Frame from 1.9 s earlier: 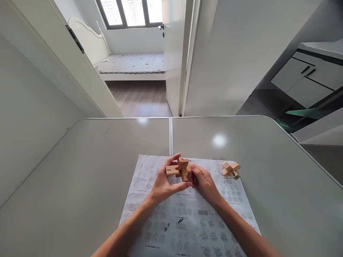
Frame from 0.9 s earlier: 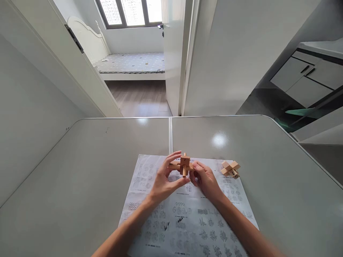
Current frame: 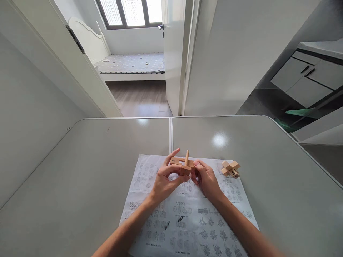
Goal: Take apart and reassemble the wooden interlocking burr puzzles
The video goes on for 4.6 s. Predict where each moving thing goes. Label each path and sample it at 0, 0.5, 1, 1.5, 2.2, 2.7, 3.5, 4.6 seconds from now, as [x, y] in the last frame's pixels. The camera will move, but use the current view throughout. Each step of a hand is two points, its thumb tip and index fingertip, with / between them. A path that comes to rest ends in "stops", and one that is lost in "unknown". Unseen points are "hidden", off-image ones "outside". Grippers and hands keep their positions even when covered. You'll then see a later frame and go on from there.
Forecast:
brown wooden slat with side notch: [184, 170] [185, 170] [179, 161] [169, 158] [170, 169] [172, 170] [170, 170] hidden
brown wooden slat with C-shaped slot: [182, 162] [185, 160] [189, 156] [189, 156] [188, 157] [188, 157] [184, 161] [173, 172]
brown wooden slat with closed slot: [187, 159] [189, 158] [192, 157] [192, 158] [191, 158] [191, 159] [186, 161] [178, 172]
left hand: [189, 177]/[189, 175] [190, 177]/[190, 175] [179, 164]/[182, 161] [168, 157]/[171, 162] [181, 167]/[176, 171] [178, 169]/[174, 170] [174, 165]/[173, 157] [177, 170]/[181, 171]
right hand: [194, 162]/[195, 174] [197, 160]/[196, 172] [200, 158]/[199, 170] [200, 158]/[199, 170] [199, 158]/[198, 171] [199, 159]/[198, 170] [195, 161]/[195, 173] [185, 171]/[188, 184]

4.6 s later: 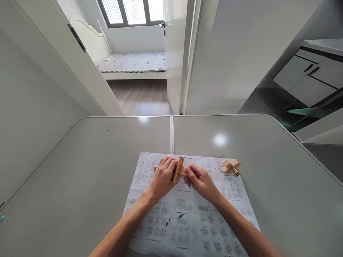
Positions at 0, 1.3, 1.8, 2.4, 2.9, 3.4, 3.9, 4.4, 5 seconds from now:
brown wooden slat with C-shaped slot: [174, 170] [174, 170] [181, 168] [183, 166] [183, 166] stops
brown wooden slat with closed slot: [178, 170] [180, 171] [185, 168] [187, 166] [187, 166] [189, 167] [192, 166] stops
right hand: [185, 168]/[189, 181] [186, 169]/[190, 181] [192, 162]/[194, 174] [195, 157]/[187, 162] [196, 158]/[182, 161] [195, 161]/[185, 161] [194, 161]/[187, 162] [195, 163]/[187, 163] [193, 165]/[187, 163]

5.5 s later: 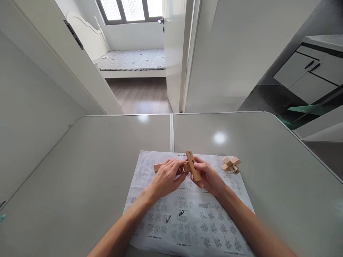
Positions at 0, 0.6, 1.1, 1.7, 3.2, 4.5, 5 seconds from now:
brown wooden slat with C-shaped slot: [185, 167] [185, 168] [185, 168] [185, 166] [183, 168] [158, 167] [158, 167]
brown wooden slat with closed slot: [193, 166] [194, 169] [195, 169] [203, 167] [195, 165] [190, 171] [190, 171]
right hand: [193, 164]/[186, 163] [194, 166]/[184, 163] [195, 168]/[184, 163] [201, 163]/[191, 160] [195, 163]/[190, 164] [190, 168]/[184, 157] [190, 168]/[184, 158]

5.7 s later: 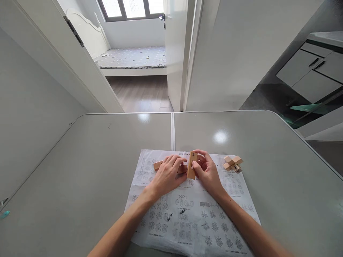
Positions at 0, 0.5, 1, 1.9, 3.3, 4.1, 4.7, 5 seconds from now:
brown wooden slat with closed slot: [192, 165] [190, 163] [186, 161] [180, 157] stops
pale notched wooden block: [236, 168] [236, 168] [236, 168] [236, 168] [214, 164] [195, 182] [197, 189] [196, 187]
pale notched wooden block: [229, 161] [229, 161] [229, 161] [229, 161] [213, 167] [189, 174] [195, 179] [193, 176]
pale notched wooden block: [235, 162] [235, 162] [235, 162] [235, 162] [215, 164] [197, 174] [202, 185] [200, 182]
left hand: [186, 172]/[187, 164] [180, 164]/[183, 159] [187, 169]/[187, 164] [180, 164]/[184, 163] [183, 168]/[186, 168] [195, 189]/[192, 167] [207, 205]/[202, 176] [205, 201]/[199, 172]
right hand: [193, 161]/[193, 154] [191, 161]/[194, 153] [189, 162]/[187, 156] [191, 161]/[190, 159] [223, 165]/[223, 165] [199, 184]/[192, 181] [197, 194]/[201, 204] [196, 190]/[196, 198]

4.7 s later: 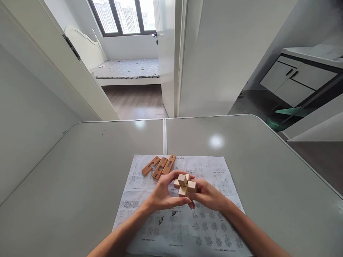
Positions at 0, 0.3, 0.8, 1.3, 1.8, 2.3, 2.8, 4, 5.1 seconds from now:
pale notched wooden block: [184, 189] [183, 188] [182, 191] [182, 188] [182, 187] [186, 188] [185, 186] [185, 178] [186, 178]
pale notched wooden block: [182, 180] [181, 178] [181, 181] [181, 179] [181, 177] [183, 177] [182, 175] [181, 171] [179, 171]
pale notched wooden block: [188, 186] [187, 183] [187, 188] [187, 185] [186, 181] [188, 181] [188, 180] [188, 171] [188, 172]
left hand: [193, 204]/[190, 177] [192, 200]/[187, 174] [191, 206]/[191, 180] [189, 205]/[190, 178] [192, 199]/[187, 173] [196, 197]/[185, 173] [195, 195]/[185, 172] [188, 181]/[184, 170] [189, 182]/[184, 165]
right hand: [185, 194]/[190, 205] [184, 191]/[185, 200] [185, 195]/[189, 207] [185, 190]/[191, 206] [185, 187]/[190, 198] [187, 184]/[182, 182] [187, 183]/[184, 187] [190, 175]/[189, 173] [190, 176]/[195, 176]

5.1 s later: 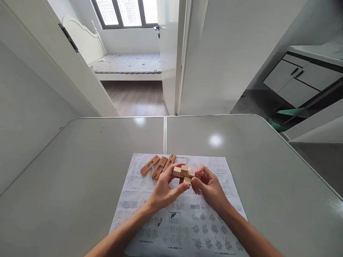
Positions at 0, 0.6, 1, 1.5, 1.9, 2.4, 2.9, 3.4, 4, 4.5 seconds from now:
pale notched wooden block: [186, 181] [188, 177] [187, 175] [185, 173] [187, 179] stops
pale notched wooden block: [180, 172] [180, 169] [172, 165] [174, 167] [181, 169] [186, 170] [187, 172] [184, 181] [178, 169] [177, 170]
pale notched wooden block: [189, 173] [184, 174] [180, 170] [180, 173] [187, 173] [192, 170] [195, 173] [195, 182] [197, 165] [203, 165]
left hand: [190, 185]/[185, 166] [186, 180]/[186, 168] [174, 165]/[176, 170] [174, 165]/[176, 173] [181, 173]/[183, 179] [188, 181]/[193, 181] [189, 184]/[191, 188] [186, 183]/[187, 179] [180, 176]/[176, 159] [177, 174]/[180, 164]
right hand: [191, 178]/[196, 178] [185, 185]/[186, 168] [184, 183]/[188, 168] [185, 179]/[186, 167] [188, 178]/[187, 176] [196, 173]/[195, 182] [195, 176]/[201, 189] [197, 179]/[207, 192] [203, 168]/[197, 182] [205, 160]/[200, 167]

